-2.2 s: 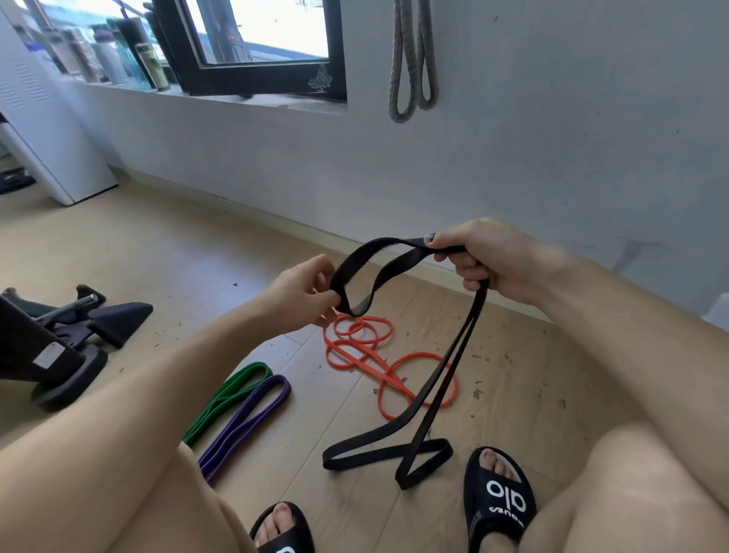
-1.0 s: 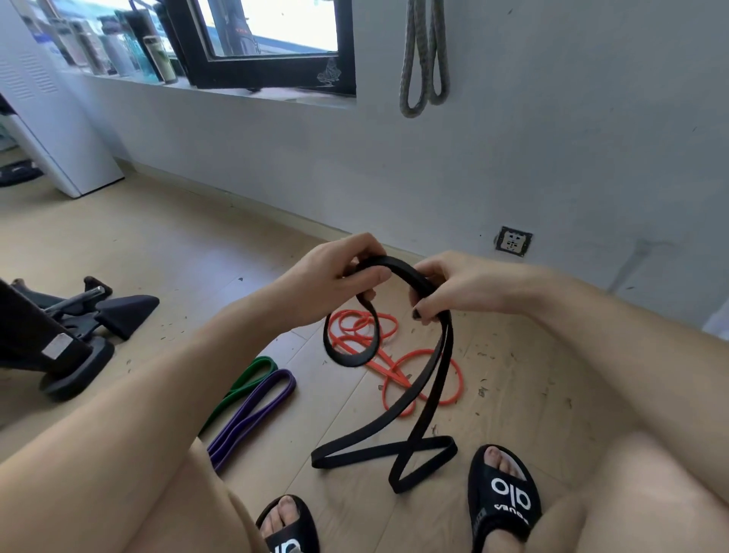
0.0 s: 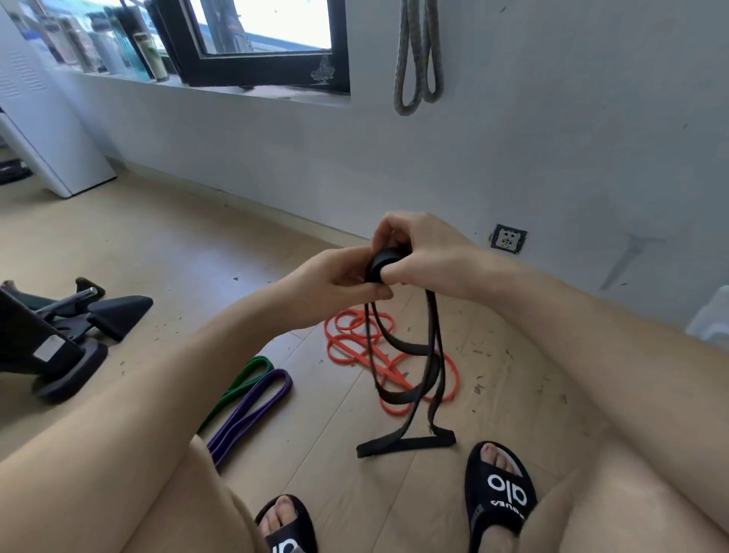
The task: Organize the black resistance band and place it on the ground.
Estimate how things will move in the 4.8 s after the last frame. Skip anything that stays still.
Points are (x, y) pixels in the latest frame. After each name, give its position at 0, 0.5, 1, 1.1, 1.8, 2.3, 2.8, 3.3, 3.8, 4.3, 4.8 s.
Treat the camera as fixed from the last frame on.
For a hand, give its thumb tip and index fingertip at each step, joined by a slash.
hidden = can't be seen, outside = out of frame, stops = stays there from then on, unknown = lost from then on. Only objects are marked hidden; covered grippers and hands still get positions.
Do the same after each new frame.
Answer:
black resistance band: (431, 314) (385, 252) (386, 243) (390, 240) (388, 245) (386, 264) (366, 272) (405, 292) (394, 317) (390, 324) (377, 324)
left hand: (386, 294)/(388, 281) (344, 250)/(338, 260) (353, 333)/(365, 317) (370, 315)/(374, 296) (371, 269)/(370, 266) (369, 297)/(371, 293) (382, 296)/(385, 284) (417, 312)/(412, 293) (405, 295)/(398, 287) (406, 307)/(402, 284) (401, 304)/(395, 293)
right hand: (387, 277)/(374, 256) (435, 301)/(431, 285) (401, 258)/(393, 235) (396, 258)/(386, 235) (392, 262)/(387, 238) (405, 274)/(394, 250) (374, 258)/(367, 246) (362, 238)/(362, 235) (374, 218)/(375, 218) (377, 217)/(377, 216) (382, 208)/(383, 204)

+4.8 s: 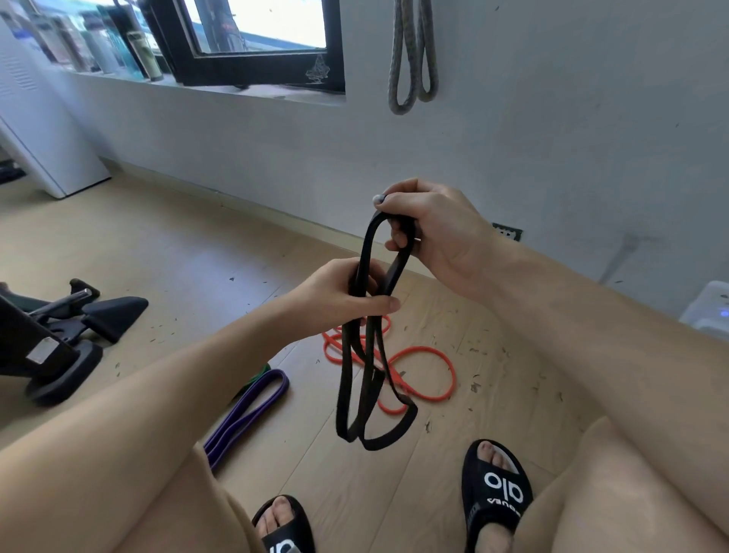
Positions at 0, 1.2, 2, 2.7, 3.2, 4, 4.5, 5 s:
black resistance band: (371, 324) (358, 289) (357, 298) (346, 309) (309, 317) (206, 469) (229, 496) (241, 503)
left hand: (396, 303)/(390, 293) (383, 299)/(373, 302) (363, 326)/(351, 319) (325, 346)/(316, 335) (278, 351)/(260, 338) (157, 546)/(149, 546) outside outside
right hand: (376, 208)/(376, 204) (373, 221)/(360, 215) (358, 230)/(384, 264) (371, 308)/(391, 293) (341, 306)/(359, 304) (264, 431)/(267, 427) (281, 439)/(280, 432) (290, 442)/(283, 427)

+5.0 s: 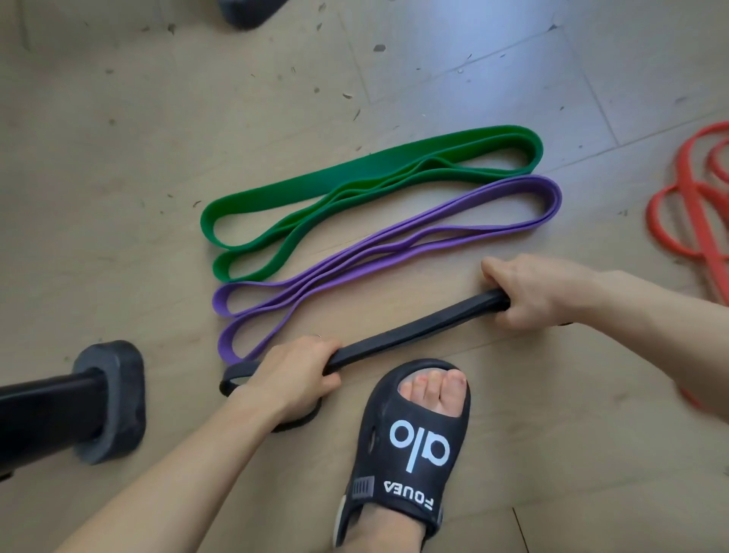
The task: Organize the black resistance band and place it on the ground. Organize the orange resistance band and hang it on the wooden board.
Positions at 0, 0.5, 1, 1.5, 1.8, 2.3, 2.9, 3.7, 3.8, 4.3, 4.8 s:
black resistance band: (399, 335) (392, 327) (376, 324) (369, 314) (366, 313) (366, 312) (379, 309) (401, 299) (405, 298) (472, 311) (472, 311)
orange resistance band: (697, 211) (697, 211) (697, 211) (697, 211) (697, 211) (697, 211) (697, 211) (697, 211) (697, 211) (697, 211) outside
left hand: (341, 368)/(338, 361) (334, 361)/(320, 336) (285, 348)/(293, 335) (270, 343)/(271, 333) (266, 344)/(263, 342) (239, 369)/(248, 353) (326, 400)/(318, 344) (325, 386)/(311, 346) (340, 380)/(321, 337) (457, 344)/(471, 305) (595, 349)/(626, 320)
right hand: (497, 313)/(501, 285) (513, 314)/(494, 277) (486, 321)/(467, 269) (483, 308)/(480, 274) (484, 306)/(484, 273) (494, 310)/(486, 269) (504, 316)/(487, 256) (505, 319)/(512, 266) (510, 323)/(515, 254) (665, 319)/(686, 291) (712, 325)/outside

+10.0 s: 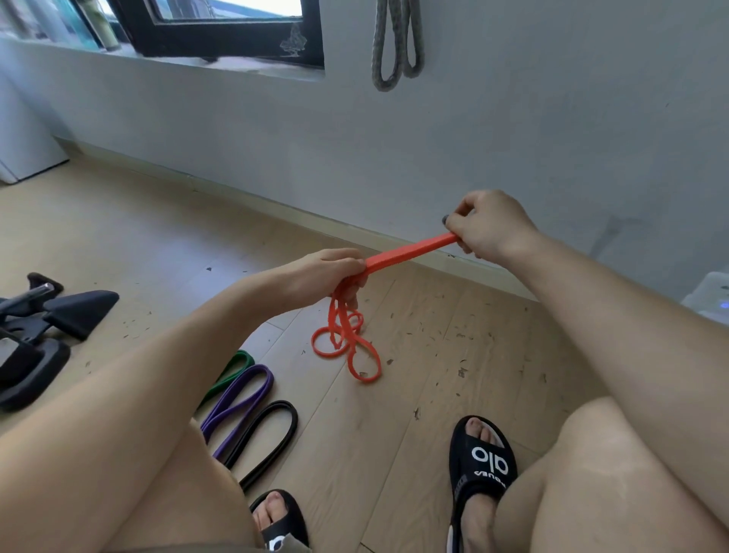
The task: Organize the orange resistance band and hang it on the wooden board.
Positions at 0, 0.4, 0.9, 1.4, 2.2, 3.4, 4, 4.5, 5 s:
orange resistance band: (345, 296) (331, 297) (363, 267) (363, 270) (359, 269) (353, 253) (357, 249) (371, 255) (347, 255)
left hand: (360, 263)/(361, 288) (357, 256)/(362, 284) (355, 247)/(362, 266) (354, 265)/(359, 271) (353, 270)/(355, 269) (351, 243)/(357, 265) (349, 253)/(355, 266) (360, 253)/(364, 266) (358, 274)/(347, 273)
right hand: (446, 216)/(448, 228) (433, 230)/(413, 239) (353, 231)/(359, 261) (371, 289)/(364, 274) (362, 257)/(365, 284) (425, 194)/(426, 216) (416, 200)/(417, 222) (363, 226)/(372, 265) (359, 216)/(376, 245)

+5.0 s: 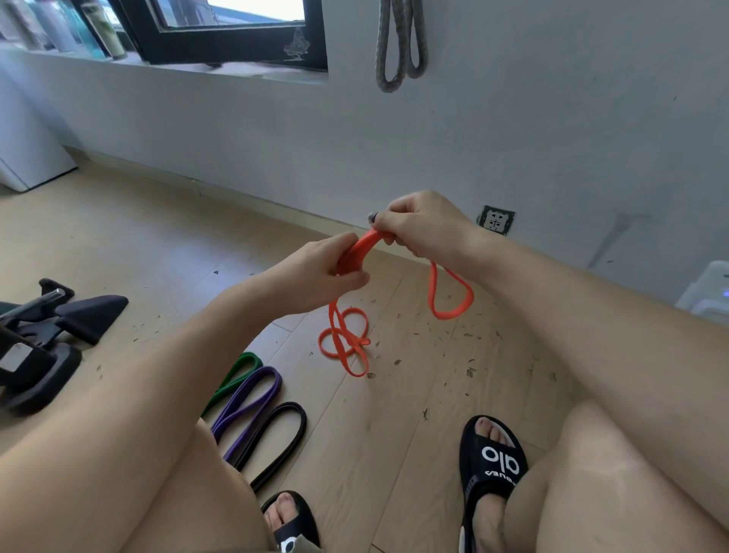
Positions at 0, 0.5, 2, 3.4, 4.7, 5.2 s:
orange resistance band: (355, 255) (358, 247) (366, 257) (366, 254) (375, 267) (372, 252)
left hand: (366, 274)/(356, 273) (356, 258)/(361, 264) (353, 262)/(369, 277) (362, 250)/(365, 276) (367, 272)/(367, 283) (363, 262)/(352, 262)
right hand: (367, 216)/(384, 244) (377, 216)/(394, 244) (379, 227)/(389, 249) (367, 232)/(386, 264) (385, 259)/(389, 280) (381, 242)/(394, 263)

